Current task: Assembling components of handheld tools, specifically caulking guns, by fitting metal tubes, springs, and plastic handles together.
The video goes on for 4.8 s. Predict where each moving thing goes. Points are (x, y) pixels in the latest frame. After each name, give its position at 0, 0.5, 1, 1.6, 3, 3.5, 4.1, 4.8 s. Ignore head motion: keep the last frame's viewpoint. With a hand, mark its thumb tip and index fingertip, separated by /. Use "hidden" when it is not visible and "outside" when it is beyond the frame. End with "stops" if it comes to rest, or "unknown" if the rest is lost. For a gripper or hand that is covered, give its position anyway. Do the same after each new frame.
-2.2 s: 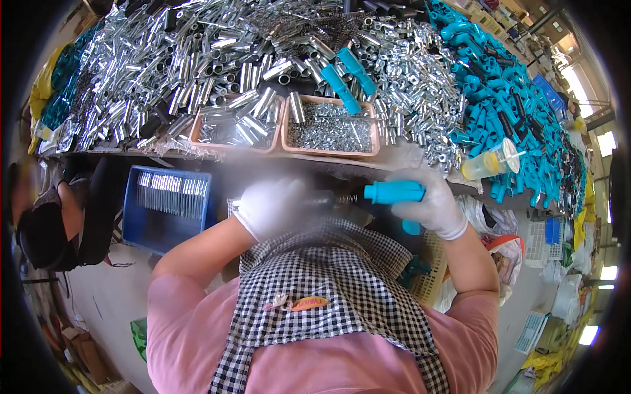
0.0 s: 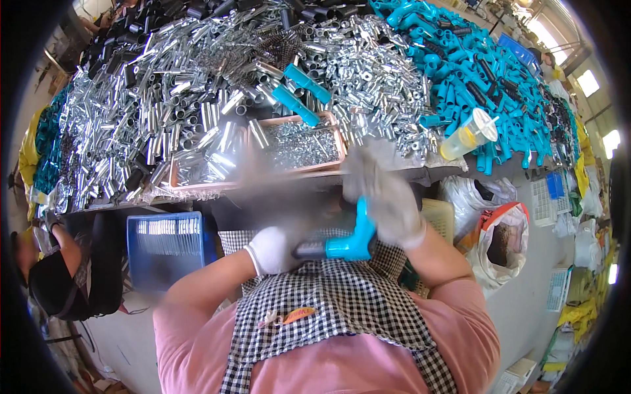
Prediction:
teal pistol-grip handle: (355, 241) (344, 220) (319, 236) hidden (230, 235) (226, 241) (226, 240) (217, 233)
tool barrel with black grip and metal tip: (309, 250) (299, 254) (271, 162) (309, 200) (312, 234) (314, 235) (319, 235) (321, 240)
left hand: (304, 242)/(299, 230) (288, 274)/(290, 263) (258, 159)/(258, 139) (311, 210)/(312, 208) (319, 253)/(312, 237) (312, 250)/(308, 232) (317, 249)/(309, 232) (312, 254)/(301, 239)
right hand: (373, 200)/(351, 168) (344, 249)/(332, 229) (315, 256)/(315, 208) (409, 148)/(419, 141) (339, 242)/(337, 232) (336, 244)/(331, 215) (337, 239)/(337, 225) (333, 232)/(341, 242)

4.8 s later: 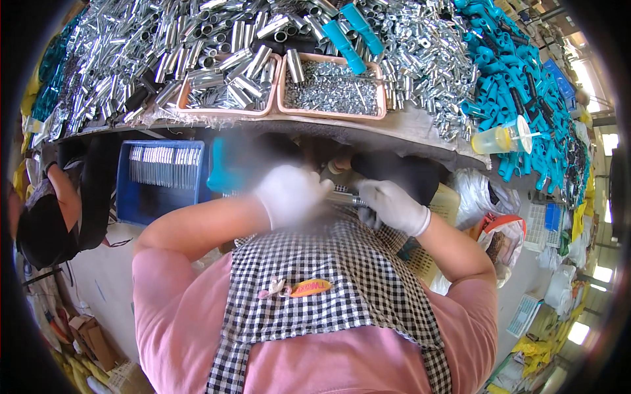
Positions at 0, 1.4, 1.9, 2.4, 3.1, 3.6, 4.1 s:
teal pistol-grip handle: (221, 169) hidden (218, 182) (223, 160) (222, 163) (221, 165) (378, 175)
tool barrel with black grip and metal tip: (337, 198) (331, 205) (332, 196) (338, 197) (331, 201) (333, 193) (313, 166)
left hand: (324, 212)/(315, 192) (320, 214)/(308, 211) (320, 196)/(309, 184) (316, 200)/(313, 190) (322, 213)/(310, 200) (313, 203)/(311, 184) (288, 152)/(304, 159)
right hand: (355, 193)/(358, 205) (349, 216)/(358, 203) (346, 197)/(355, 195) (342, 210)/(353, 208) (345, 214)/(356, 197) (348, 186)/(353, 211) (380, 204)/(367, 180)

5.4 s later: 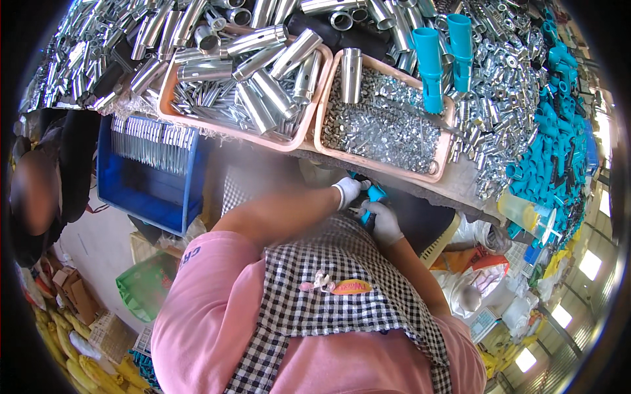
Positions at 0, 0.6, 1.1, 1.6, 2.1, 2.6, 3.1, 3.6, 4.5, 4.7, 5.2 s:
teal pistol-grip handle: (374, 200) (371, 201) hidden hidden hidden (381, 272) (371, 270) (406, 242) hidden hidden hidden
tool barrel with black grip and metal tip: (359, 181) (358, 181) hidden hidden hidden (381, 256) (390, 237) hidden hidden hidden hidden
teal plastic sleeve: (460, 52) (460, 52) (460, 52) (460, 52) (460, 52) (460, 52) (460, 52) (460, 52) (460, 52) (460, 52) (481, 41)
left hand: (367, 183)/(368, 188) (367, 183)/(365, 188) (343, 178)/(343, 176) (323, 171)/(326, 163) (339, 197)/(344, 182) (392, 248)/(392, 244) (431, 160)/(448, 150) (405, 166)/(434, 154) (403, 169)/(418, 149) (357, 136)/(361, 105) (321, 114)/(317, 93)
right hand: (365, 204)/(364, 202) (364, 203)/(362, 203) (340, 159)/(335, 155) (323, 142)/(323, 135) (335, 173)/(334, 160) (370, 286)/(370, 250) (379, 247)/(380, 247) (388, 233)/(397, 229) (455, 202)/(460, 195) (454, 99)/(469, 75) (434, 41)/(441, 39)

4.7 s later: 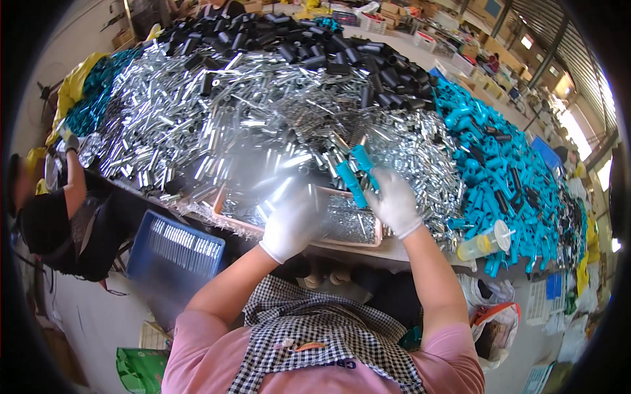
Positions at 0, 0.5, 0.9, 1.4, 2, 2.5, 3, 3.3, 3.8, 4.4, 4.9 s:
slotted steel tube: hidden hidden (368, 159) (376, 243) (323, 280) (357, 291) (380, 290) (369, 274) (351, 297) (322, 291) (323, 290)
teal plastic sleeve: (365, 164) (388, 150) (397, 152) (381, 173) stops
left hand: (318, 223)/(316, 205) (301, 218)/(298, 206) (258, 144)/(255, 133) (234, 104)/(235, 104) (309, 285)/(316, 278) (335, 248)/(332, 222) (348, 238)/(350, 222) (317, 263)/(327, 246) (340, 308)/(340, 291) (291, 281)/(279, 255) (197, 246)/(193, 247)
right hand: (370, 192)/(375, 174) (359, 165)/(365, 162) (374, 168)/(374, 156) (392, 221)/(381, 221) (321, 290)/(321, 277) (347, 304)/(347, 284) (367, 302)/(372, 281) (388, 293)/(395, 290) (352, 300)/(351, 275) (327, 303)/(328, 290) (327, 302)/(327, 292)

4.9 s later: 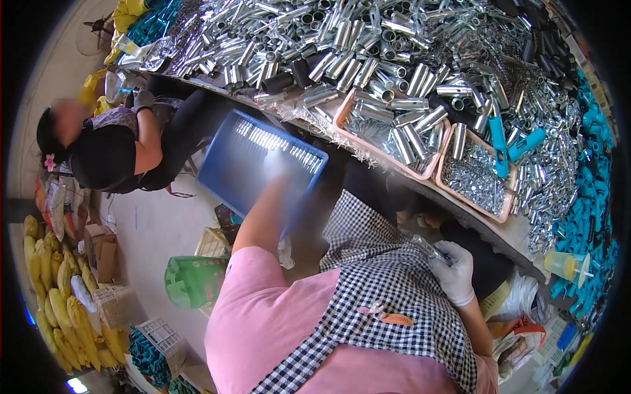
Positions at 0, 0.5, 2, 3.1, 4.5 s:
slotted steel tube: (430, 249) (424, 246) (449, 260) (479, 253) (447, 270)
teal plastic sleeve: (498, 147) (498, 147) (498, 147) (482, 122) (435, 263)
left hand: (287, 156)/(282, 156) (286, 156)/(287, 155) (432, 227)/(435, 233) (494, 160)/(493, 156) (419, 266)/(430, 253)
right hand: (430, 265)/(432, 253) (424, 261)/(432, 244) (447, 276)/(460, 265) (473, 268)/(478, 264) (431, 284)/(450, 255)

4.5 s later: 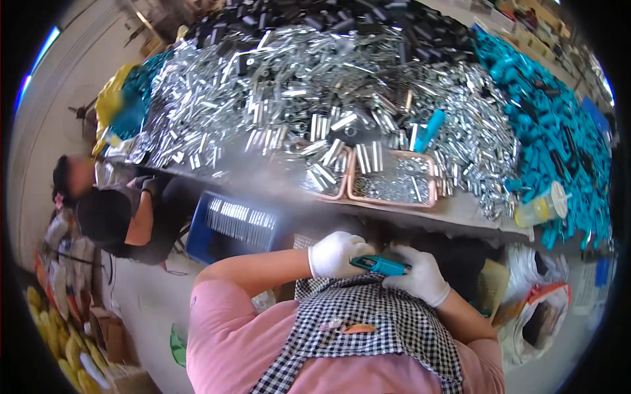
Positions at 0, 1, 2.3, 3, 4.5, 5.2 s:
teal plastic sleeve: (380, 265) (389, 251) (398, 252) (391, 259) (390, 257) (396, 248)
left hand: (363, 271)/(369, 256) (302, 171)/(301, 174) (378, 243)/(381, 237) (375, 232)/(375, 235) (380, 247)/(376, 241) (379, 239)/(377, 239)
right hand: (383, 284)/(392, 254) (391, 267)/(396, 257) (389, 263)/(399, 249) (383, 275)/(390, 260) (380, 264)/(390, 243) (383, 257)/(399, 247)

